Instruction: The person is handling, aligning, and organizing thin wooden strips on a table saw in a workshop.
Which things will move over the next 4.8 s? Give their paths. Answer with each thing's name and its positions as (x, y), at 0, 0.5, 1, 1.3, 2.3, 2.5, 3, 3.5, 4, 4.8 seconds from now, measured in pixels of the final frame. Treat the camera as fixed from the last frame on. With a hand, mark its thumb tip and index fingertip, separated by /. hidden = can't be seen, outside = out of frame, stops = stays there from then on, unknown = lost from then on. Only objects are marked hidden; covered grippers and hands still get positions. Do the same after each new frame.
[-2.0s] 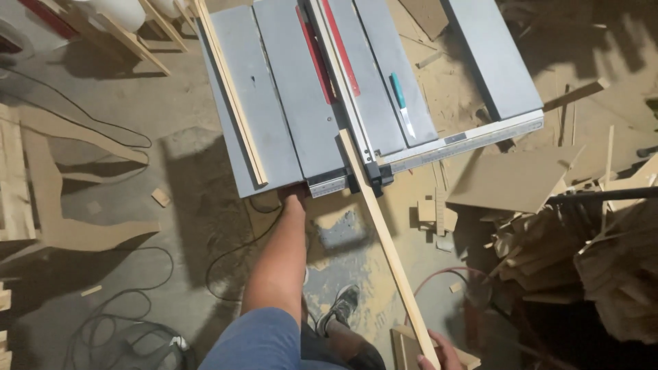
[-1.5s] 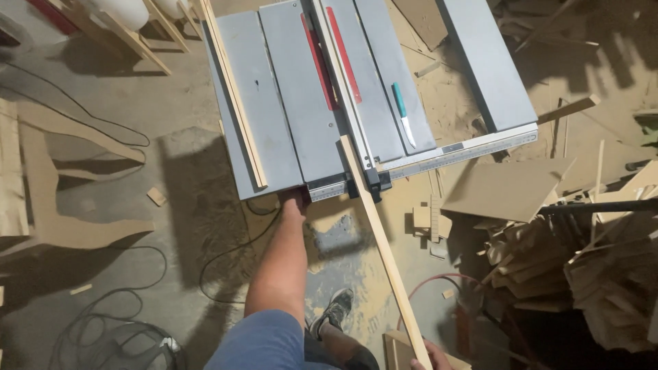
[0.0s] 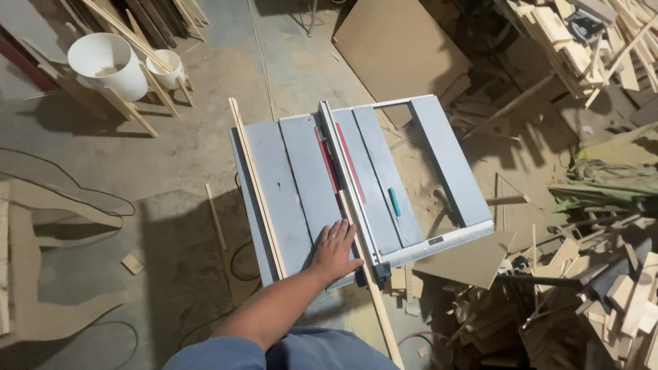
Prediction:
grooved wooden strip: (370, 283) (367, 272) (363, 263) (361, 258) (354, 236) (353, 231) (351, 221) (346, 210) (343, 200) (337, 182)
left hand: (364, 264)/(353, 227) (361, 252)/(349, 217) (357, 243)/(346, 207) (355, 238)/(345, 202) (350, 219)/(340, 185) (349, 215)/(339, 182) (345, 206)/(337, 174) (342, 196)/(335, 168) (338, 188)/(334, 165) (340, 189)/(335, 167)

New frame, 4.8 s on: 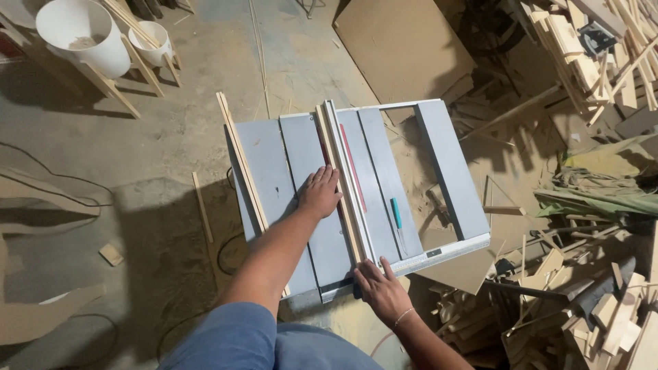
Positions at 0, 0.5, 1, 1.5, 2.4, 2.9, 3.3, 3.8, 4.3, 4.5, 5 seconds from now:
grooved wooden strip: (338, 186) (335, 172) (335, 165) (343, 160) (334, 147) (338, 144) (334, 144) (333, 137) (331, 127) (328, 125) (326, 116)
grooved wooden strip: (252, 191) (252, 191) (252, 191) (258, 200) (282, 194) stops
left hand: (341, 193)/(336, 169) (343, 198)/(339, 175) (345, 200)/(341, 177) (287, 238)/(269, 216) (348, 251)/(348, 240) (356, 241)/(356, 236) (355, 237)/(356, 217) (352, 230)/(352, 212) (347, 214)/(350, 198) (348, 209)/(347, 195) (348, 198)/(345, 184)
right hand: (364, 296)/(353, 269) (362, 279)/(350, 254) (359, 267)/(349, 245) (366, 257)/(356, 241) (357, 233)/(349, 220) (351, 209)/(354, 202) (315, 114)/(332, 102) (327, 108)/(328, 114) (322, 102)/(325, 106) (313, 101)/(321, 96) (312, 94)/(316, 94)

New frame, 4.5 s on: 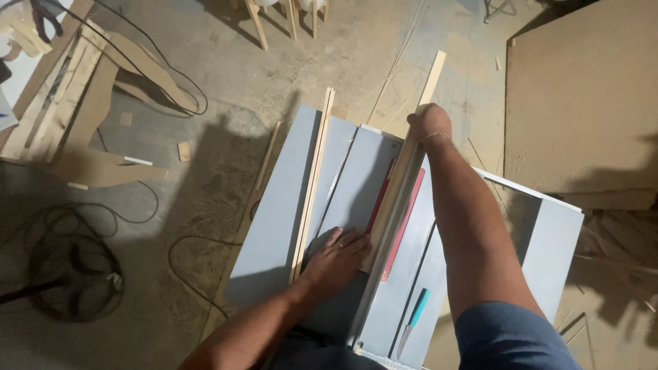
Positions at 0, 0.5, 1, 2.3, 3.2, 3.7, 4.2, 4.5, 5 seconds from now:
grooved wooden strip: (404, 158) (409, 147) (416, 136) (429, 90) (444, 118) (461, 265) outside outside outside
thin wooden offcut strip: hidden hidden hidden hidden hidden (448, 239) (334, 349) (326, 360) (373, 318)
left hand: (361, 264)/(370, 247) (369, 252)/(376, 235) (361, 237)/(369, 226) (360, 199)/(369, 208) (420, 217)/(417, 205) (373, 343)/(363, 360) outside outside outside
right hand: (407, 121)/(422, 119) (413, 112)/(420, 114) (418, 104)/(425, 101) (443, 70)/(437, 73) (472, 41)/(454, 37) (529, 204)/(512, 179) outside outside outside

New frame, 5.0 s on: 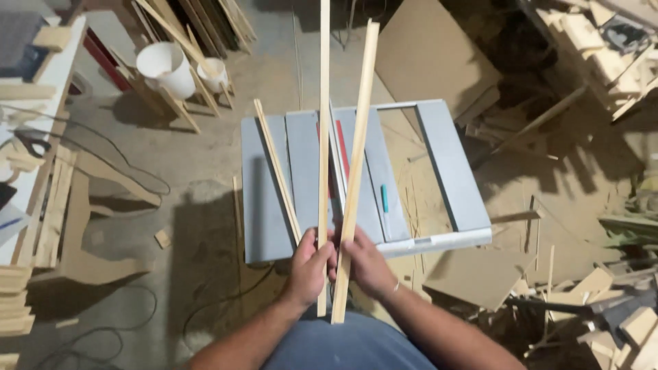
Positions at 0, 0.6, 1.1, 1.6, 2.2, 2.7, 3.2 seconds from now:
grooved wooden strip: (356, 175) (376, 177) (371, 184) (368, 189) (371, 184) (370, 190) (370, 190)
grooved wooden strip: (282, 185) (282, 185) (282, 185) (282, 185) (282, 185) (288, 186) (309, 214)
thin wooden offcut strip: (324, 154) (333, 180) (351, 188) stops
left hand: (332, 243)/(333, 241) (336, 217)/(329, 234) (359, 219)/(354, 201) (359, 221)/(357, 223) (336, 217)/(327, 205) (303, 225)/(294, 226) (300, 215)/(297, 212)
right hand: (341, 240)/(329, 231) (383, 216)/(381, 215) (376, 219)/(377, 220) (375, 220)/(378, 223) (374, 221)/(380, 217) (305, 264)/(313, 245) (323, 313)/(315, 310)

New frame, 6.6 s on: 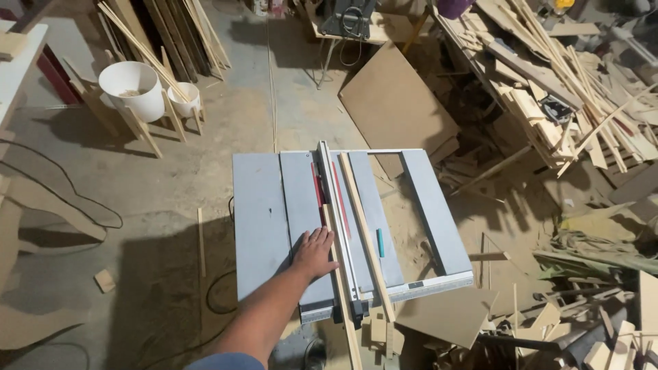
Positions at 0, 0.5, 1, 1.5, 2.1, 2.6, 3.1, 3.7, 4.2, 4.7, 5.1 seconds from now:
grooved wooden strip: (342, 298) (340, 288) (339, 272) (336, 258) (333, 244) (329, 228) (326, 215) (324, 203) (325, 195) (326, 192) (323, 186)
left hand: (340, 265)/(332, 233) (338, 254)/(331, 228) (334, 245)/(331, 221) (335, 245)/(332, 222) (334, 245)/(332, 223) (334, 245)/(332, 223) (333, 246)/(331, 225) (333, 253)/(333, 233) (318, 273)/(336, 244) (321, 274)/(332, 241) (314, 260)/(329, 236)

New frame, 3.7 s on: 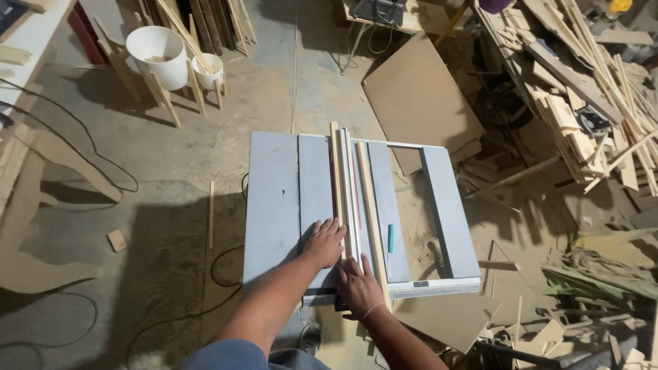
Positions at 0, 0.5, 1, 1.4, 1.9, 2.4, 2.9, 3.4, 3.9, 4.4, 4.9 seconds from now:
grooved wooden strip: (339, 195) (341, 187) (342, 184) (341, 178) (335, 171) (339, 168) (339, 161) (337, 155) (336, 147) (333, 144) (333, 131)
left hand: (342, 246)/(345, 226) (326, 266)/(347, 238) (328, 266)/(343, 235) (323, 252)/(340, 229) (326, 242)/(335, 225) (345, 247)/(344, 214) (346, 240)/(343, 207) (341, 224)/(343, 199) (342, 214)/(342, 194) (328, 224)/(329, 205) (333, 200)/(334, 182)
right hand: (339, 298)/(336, 263) (345, 280)/(337, 256) (339, 268)/(336, 245) (338, 265)/(333, 238) (345, 238)/(342, 230) (345, 163)/(350, 155) (331, 134)/(336, 139) (329, 133)/(334, 137) (329, 128)/(332, 132) (329, 122)/(332, 126) (327, 115)/(332, 117)

